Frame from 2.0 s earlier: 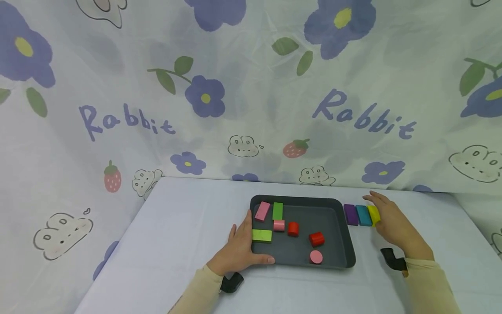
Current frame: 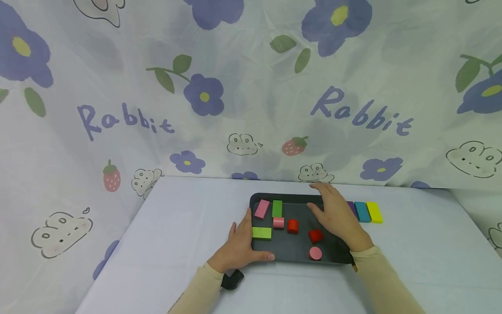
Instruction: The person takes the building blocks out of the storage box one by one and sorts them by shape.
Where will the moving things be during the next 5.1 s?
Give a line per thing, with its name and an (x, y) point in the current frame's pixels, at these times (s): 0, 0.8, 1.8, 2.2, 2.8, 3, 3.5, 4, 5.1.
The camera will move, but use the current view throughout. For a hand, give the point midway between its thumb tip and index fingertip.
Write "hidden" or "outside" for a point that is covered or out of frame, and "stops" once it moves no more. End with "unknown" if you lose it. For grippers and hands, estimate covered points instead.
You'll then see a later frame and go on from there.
green rectangular block: (277, 208) (277, 208) (277, 208) (277, 208) (276, 212) (274, 212) (273, 212) (276, 212) (291, 209)
pink cylinder block: (278, 222) (278, 222) (278, 222) (278, 231) (278, 252) stops
right hand: (302, 196) (283, 193) (268, 203) (267, 210) (267, 213) (267, 214) (266, 215) (269, 214) (283, 209)

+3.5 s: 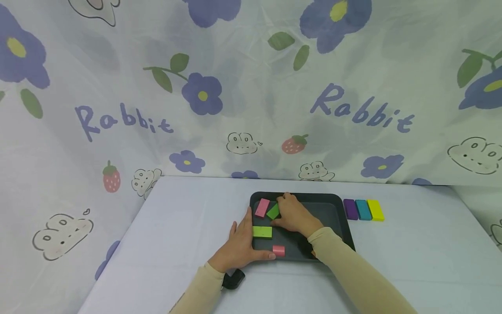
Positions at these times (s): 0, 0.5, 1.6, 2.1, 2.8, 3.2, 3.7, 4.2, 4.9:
green rectangular block: (274, 211) (276, 211) (291, 208) (302, 207) (318, 205) (328, 205) (340, 207) (353, 208) (369, 208)
right hand: (266, 214) (269, 213) (284, 208) (294, 207) (311, 205) (321, 206) (334, 207) (348, 208) (363, 210)

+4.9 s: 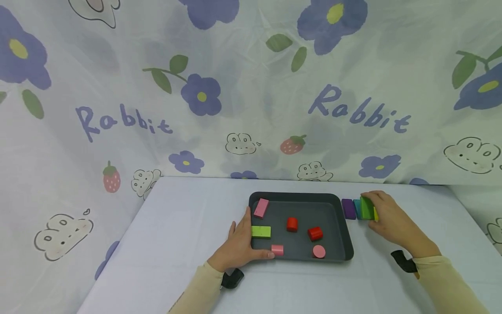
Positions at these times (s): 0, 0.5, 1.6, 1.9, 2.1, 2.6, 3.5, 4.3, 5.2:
green rectangular block: (366, 208) (375, 208) (387, 209) (386, 210) (385, 210) (385, 211) hidden (385, 210) (385, 210)
right hand: (360, 210) (369, 210) (378, 212) (378, 212) (377, 212) (377, 213) (356, 203) (326, 201) (296, 200)

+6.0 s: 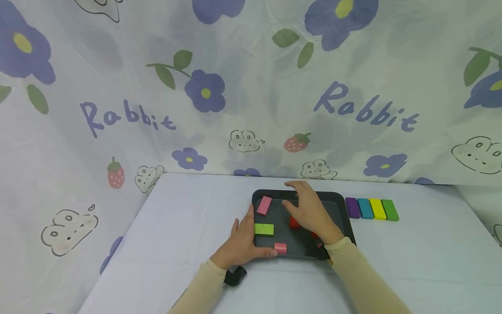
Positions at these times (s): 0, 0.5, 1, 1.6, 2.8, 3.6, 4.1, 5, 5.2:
pink rectangular block: (264, 205) (264, 205) (264, 205) (264, 205) (262, 207) (266, 206) (273, 205) (290, 204) (294, 203)
right hand: (276, 194) (265, 194) (257, 199) (254, 205) (255, 208) (257, 207) (264, 205) (282, 204) (287, 205)

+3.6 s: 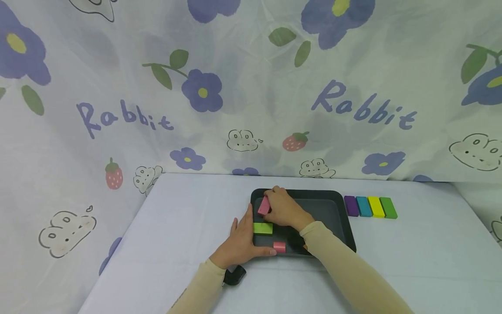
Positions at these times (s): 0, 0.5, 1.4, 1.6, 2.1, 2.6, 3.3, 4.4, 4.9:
pink rectangular block: (264, 205) (272, 204) (289, 203) (293, 203) (306, 202) (320, 203) (340, 205) (369, 206) (381, 206)
right hand: (256, 206) (263, 204) (280, 204) (285, 204) (298, 204) (313, 205) (334, 207) (363, 209) (375, 208)

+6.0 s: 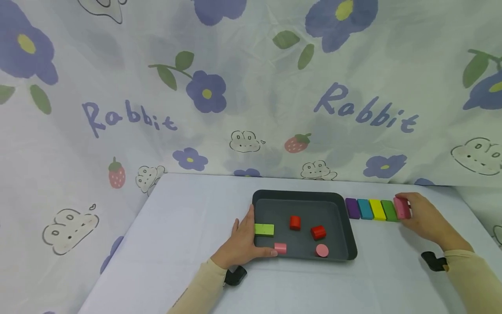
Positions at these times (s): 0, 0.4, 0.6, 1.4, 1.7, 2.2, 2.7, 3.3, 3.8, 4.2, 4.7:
right hand: (394, 210) (395, 211) (394, 211) (395, 212) (390, 208) (369, 201) (348, 200) (320, 202) (297, 204) (282, 207) (269, 213)

